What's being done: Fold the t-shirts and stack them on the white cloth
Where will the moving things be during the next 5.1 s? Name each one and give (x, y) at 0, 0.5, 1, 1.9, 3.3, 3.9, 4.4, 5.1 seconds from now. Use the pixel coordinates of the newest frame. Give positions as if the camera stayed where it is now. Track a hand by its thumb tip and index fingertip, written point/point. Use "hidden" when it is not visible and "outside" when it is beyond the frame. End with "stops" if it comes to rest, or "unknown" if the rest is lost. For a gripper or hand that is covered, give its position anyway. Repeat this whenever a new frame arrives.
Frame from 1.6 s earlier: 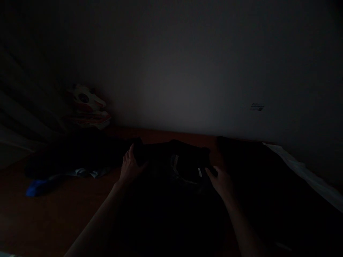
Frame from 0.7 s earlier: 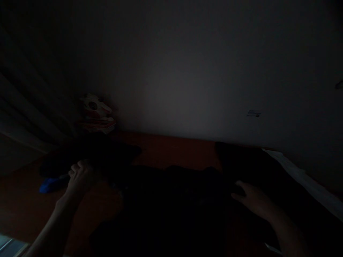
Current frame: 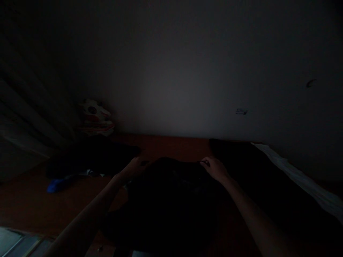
black t-shirt with graphic print: (167, 200) (169, 202) (170, 191) (172, 180) (170, 182) (172, 182) (172, 179) (172, 193)
left hand: (151, 162)/(151, 164) (161, 178)/(159, 169) (150, 150)/(151, 150) (147, 136)/(150, 135) (127, 201)/(132, 202) (124, 229)/(134, 207) (109, 194)/(115, 194) (117, 191)/(116, 193)
right hand: (202, 162)/(201, 163) (211, 170)/(202, 161) (201, 157)/(200, 158) (203, 146)/(204, 143) (211, 191)/(211, 192) (210, 224)/(210, 207) (247, 200)/(238, 194) (235, 210)/(235, 206)

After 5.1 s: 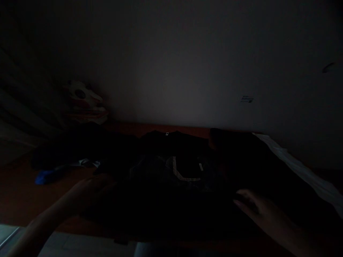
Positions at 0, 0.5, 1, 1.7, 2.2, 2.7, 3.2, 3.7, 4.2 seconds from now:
black t-shirt with graphic print: (171, 184) (172, 188) (172, 187) (173, 187) (173, 187) (173, 187) (169, 187) (166, 186) (163, 183)
left hand: (112, 183)/(112, 185) (158, 165)/(155, 154) (158, 165)/(155, 154) (158, 165)/(155, 154) (158, 165)/(155, 154) (159, 165)/(154, 153) (160, 164)/(155, 152) (191, 173)/(193, 163) (191, 169)/(192, 166)
right hand: (236, 200)/(235, 196) (216, 155)/(219, 153) (230, 141)/(232, 141) (226, 147)/(232, 145) (226, 146)/(231, 146) (221, 145)/(225, 142) (208, 167)/(205, 157) (211, 169)/(204, 165) (194, 146)/(195, 142)

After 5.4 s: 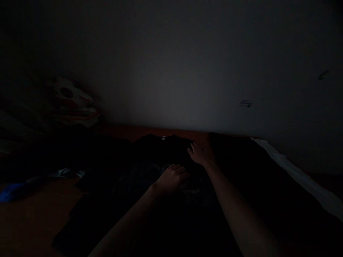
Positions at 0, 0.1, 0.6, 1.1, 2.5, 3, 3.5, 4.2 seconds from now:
black t-shirt with graphic print: (155, 193) (155, 193) (154, 193) (158, 191) (156, 194) (155, 199) (162, 191) (158, 193)
left hand: (189, 183)/(189, 178) (187, 180)/(189, 179) (184, 174)/(175, 159) (185, 168)/(178, 156) (111, 179)/(115, 174) (134, 154)/(134, 161) (145, 146)/(141, 139) (135, 154)/(138, 152)
right hand: (189, 148)/(191, 144) (188, 149)/(191, 144) (182, 150)/(188, 145) (185, 148)/(191, 143) (183, 156)/(181, 154) (123, 169)/(137, 160) (123, 184)/(122, 179) (149, 162)/(151, 157)

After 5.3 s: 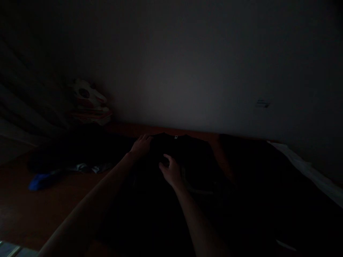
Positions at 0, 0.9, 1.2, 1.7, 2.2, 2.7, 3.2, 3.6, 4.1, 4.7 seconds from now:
black t-shirt with graphic print: (169, 191) (169, 191) (168, 193) (170, 192) (170, 193) (171, 193) (171, 191) (171, 194) (176, 202) (177, 206)
left hand: (148, 143)/(153, 138) (158, 150)/(158, 143) (164, 160)/(164, 151) (168, 155)/(173, 154) (176, 161)/(178, 159) (170, 151)/(171, 150) (165, 161)/(163, 152) (162, 160)/(162, 160) (140, 190)/(144, 179) (94, 206)/(98, 200)
right hand: (160, 163)/(163, 154) (168, 159)/(169, 154) (188, 153)/(185, 148) (190, 164)/(193, 155) (190, 164)/(193, 155) (189, 164)/(193, 154) (183, 172)/(187, 159) (183, 176)/(187, 161) (212, 203)/(206, 190) outside

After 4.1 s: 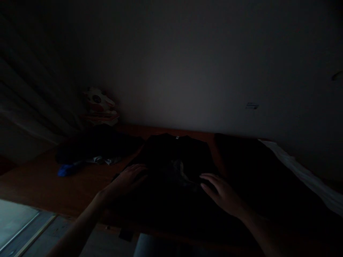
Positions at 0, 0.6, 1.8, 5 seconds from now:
left hand: (145, 176)/(148, 169) (112, 185)/(114, 182) (128, 163)/(127, 158) (105, 191)/(104, 188)
right hand: (202, 185)/(199, 177) (235, 227)/(241, 223) unknown

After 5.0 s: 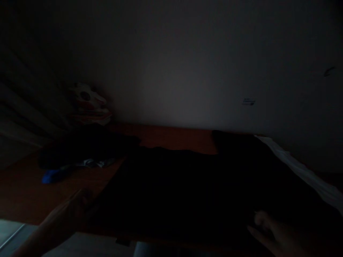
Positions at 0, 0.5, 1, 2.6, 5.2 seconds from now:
black t-shirt with graphic print: (174, 191) (172, 191) (172, 190) (283, 174) (230, 163)
left hand: (97, 197)/(96, 193) (149, 157)/(147, 149) (142, 154)/(136, 151) (261, 117)/(260, 109) (175, 181)/(170, 203)
right hand: (249, 220)/(253, 220) (194, 164)/(197, 156) (205, 160)/(211, 157) (326, 199)/(334, 206) unknown

